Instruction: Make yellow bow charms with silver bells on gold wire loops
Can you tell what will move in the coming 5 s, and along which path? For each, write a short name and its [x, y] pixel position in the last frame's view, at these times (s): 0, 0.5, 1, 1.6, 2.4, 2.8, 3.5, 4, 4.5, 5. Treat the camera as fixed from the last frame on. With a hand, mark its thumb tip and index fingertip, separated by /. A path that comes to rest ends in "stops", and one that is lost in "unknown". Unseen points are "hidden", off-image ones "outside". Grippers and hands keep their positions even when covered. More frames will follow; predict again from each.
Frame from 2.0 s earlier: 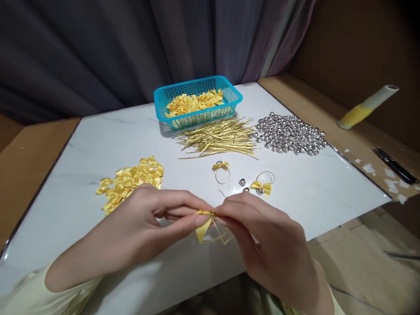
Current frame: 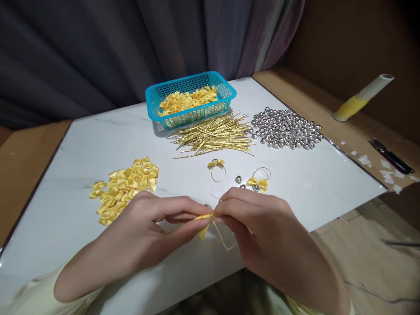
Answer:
yellow satin bow: [206, 220] [208, 220] [207, 220] [205, 227] [208, 229] [209, 231] [211, 233] [212, 232] stops
gold wire loop: [224, 237] [225, 237] [217, 238] [217, 242] [222, 241] [223, 242] [231, 245] [231, 245] [226, 247] [223, 242]
small silver bell: [207, 207] [208, 208] [208, 212] [211, 217] [215, 219] [216, 219] stops
left hand: [211, 223]/[217, 215] [213, 222]/[217, 215] [213, 222]/[208, 217] [213, 224]/[207, 221] [214, 225]/[207, 226] [214, 231]/[213, 230] [215, 235]/[213, 234] [218, 230]/[212, 234] [218, 230]/[213, 228] [216, 229]/[212, 225]
right hand: [226, 211]/[214, 230] [222, 214]/[221, 221] [226, 222]/[217, 218] [222, 221]/[211, 228] [219, 221]/[218, 232] [217, 222]/[223, 233] [217, 224]/[225, 232] [220, 225]/[225, 235] [222, 227]/[224, 234] [222, 220]/[223, 230]

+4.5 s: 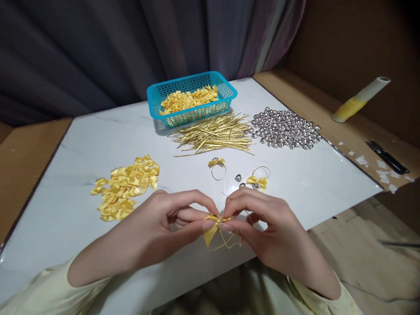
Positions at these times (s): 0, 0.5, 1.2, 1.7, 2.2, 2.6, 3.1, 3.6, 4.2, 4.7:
yellow satin bow: [213, 224] [211, 223] [211, 222] [212, 224] [213, 226] [215, 221] [220, 223] [220, 219] [216, 218] [204, 193]
gold wire loop: [226, 240] [224, 236] [225, 234] [229, 234] [229, 236] [228, 239] [235, 238] [230, 234] [230, 230] [192, 221]
small silver bell: [220, 214] [219, 214] [219, 211] [220, 212] [221, 214] [219, 211] [220, 212] [220, 211] [219, 209] [200, 201]
left hand: [218, 224]/[214, 223] [217, 223]/[212, 220] [215, 222]/[213, 220] [213, 224]/[210, 225] [212, 227]/[213, 227] [217, 228]/[214, 224] [221, 226]/[210, 219] [220, 219]/[215, 212] [219, 218]/[216, 213] [205, 195]/[205, 189]
right hand: [222, 221]/[224, 228] [222, 215]/[223, 223] [223, 210]/[226, 220] [222, 216]/[226, 226] [225, 218]/[227, 231] [229, 215]/[229, 231] [230, 216]/[230, 234] [233, 216]/[230, 226] [234, 212]/[231, 220] [248, 185]/[240, 184]

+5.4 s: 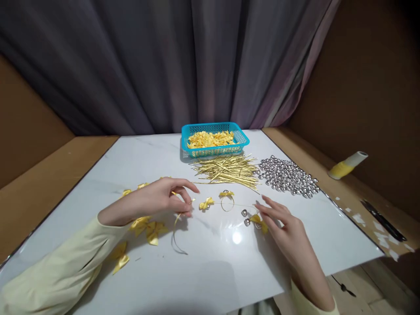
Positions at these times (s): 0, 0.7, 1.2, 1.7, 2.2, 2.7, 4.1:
gold wire loop: [178, 219] [225, 237] [261, 252] [225, 251] [222, 255] stops
left hand: [194, 206]/[199, 194] [225, 221]/[222, 223] [226, 228]/[220, 228] [220, 244]/[218, 250] [220, 251]/[218, 247] [220, 265]/[221, 268] [221, 259]/[225, 254]
right hand: [262, 212]/[257, 206] [239, 212]/[221, 205] [256, 255]/[254, 242] [260, 251]/[243, 237] [233, 251]/[236, 240] [231, 257]/[228, 240] [229, 257]/[232, 268]

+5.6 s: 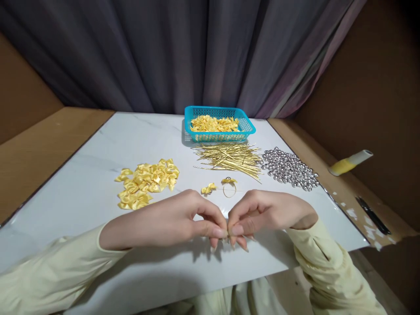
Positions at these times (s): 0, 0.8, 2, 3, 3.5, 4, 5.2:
yellow satin bow: [209, 188] [209, 188] [209, 188] [209, 188] [209, 188] [209, 187] [227, 197]
gold wire loop: [227, 235] [229, 234] [228, 236] [236, 226] [237, 222] [242, 200] [238, 210]
small silver bell: [207, 194] [207, 194] [207, 194] [207, 194] [207, 194] hidden [234, 201]
left hand: [225, 233]/[225, 247] [230, 240]/[225, 251] [229, 235]/[224, 251] [235, 218]/[235, 231] [235, 212]/[231, 226] [215, 194]/[208, 191] [227, 197]/[225, 198]
right hand: [232, 236]/[233, 250] [235, 236]/[236, 249] [235, 237]/[232, 254] [246, 222]/[235, 209] [252, 223]/[234, 213] [256, 194]/[243, 199] [236, 204]/[238, 210]

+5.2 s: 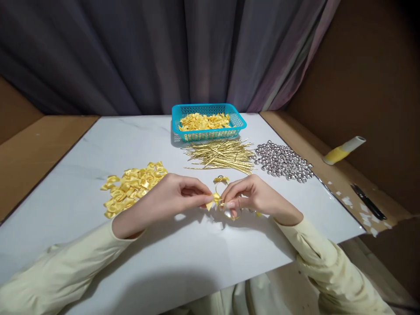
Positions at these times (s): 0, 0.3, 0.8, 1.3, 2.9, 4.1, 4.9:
yellow satin bow: [214, 200] [214, 188] [219, 198] [222, 202] [230, 207] [231, 204] [231, 218]
gold wire loop: [226, 213] [226, 222] [229, 217] [232, 215] [234, 221] [230, 227] [235, 230]
small silver bell: [221, 205] hidden hidden hidden hidden [248, 199] [240, 207]
left hand: [214, 200]/[213, 201] [215, 193]/[214, 178] [216, 206]/[223, 200] [219, 212]/[222, 205] [225, 213]/[226, 216] [227, 209]/[227, 212] [228, 221]/[225, 226]
right hand: [225, 207]/[227, 213] [229, 211]/[227, 221] [227, 205]/[225, 215] [231, 205]/[230, 213] [234, 214]/[238, 214] [252, 199]/[247, 189] [243, 222]/[233, 225]

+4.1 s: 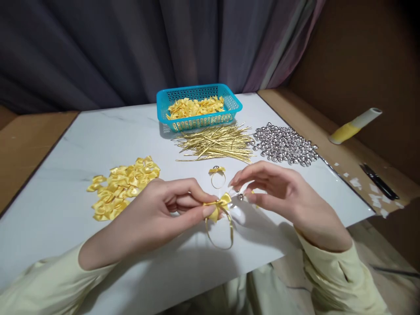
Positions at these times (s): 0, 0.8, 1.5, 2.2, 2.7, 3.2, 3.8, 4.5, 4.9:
yellow satin bow: [219, 206] [219, 222] [219, 224] [224, 222] [224, 224] [222, 225] [219, 228] [219, 226] [223, 228]
gold wire loop: [220, 231] [227, 234] [221, 234] [222, 235] [221, 243] [220, 241] [220, 242] [219, 241] [223, 241]
small silver bell: [240, 198] [231, 207] [224, 215] hidden hidden hidden hidden hidden [221, 218]
left hand: [216, 210]/[217, 212] [218, 223]/[215, 228] [218, 226]/[218, 232] [216, 227]/[226, 227] [217, 227]/[224, 229] [219, 229]/[220, 234] [219, 232]/[215, 241] [223, 233]/[217, 235] [222, 238]/[214, 240]
right hand: [245, 195]/[239, 185] [235, 223]/[223, 228] [228, 221]/[228, 227] [229, 221]/[230, 229] [232, 229]/[229, 222] [225, 228]/[231, 225] [231, 226]/[224, 234] [235, 222]/[230, 238] [226, 223]/[231, 232]

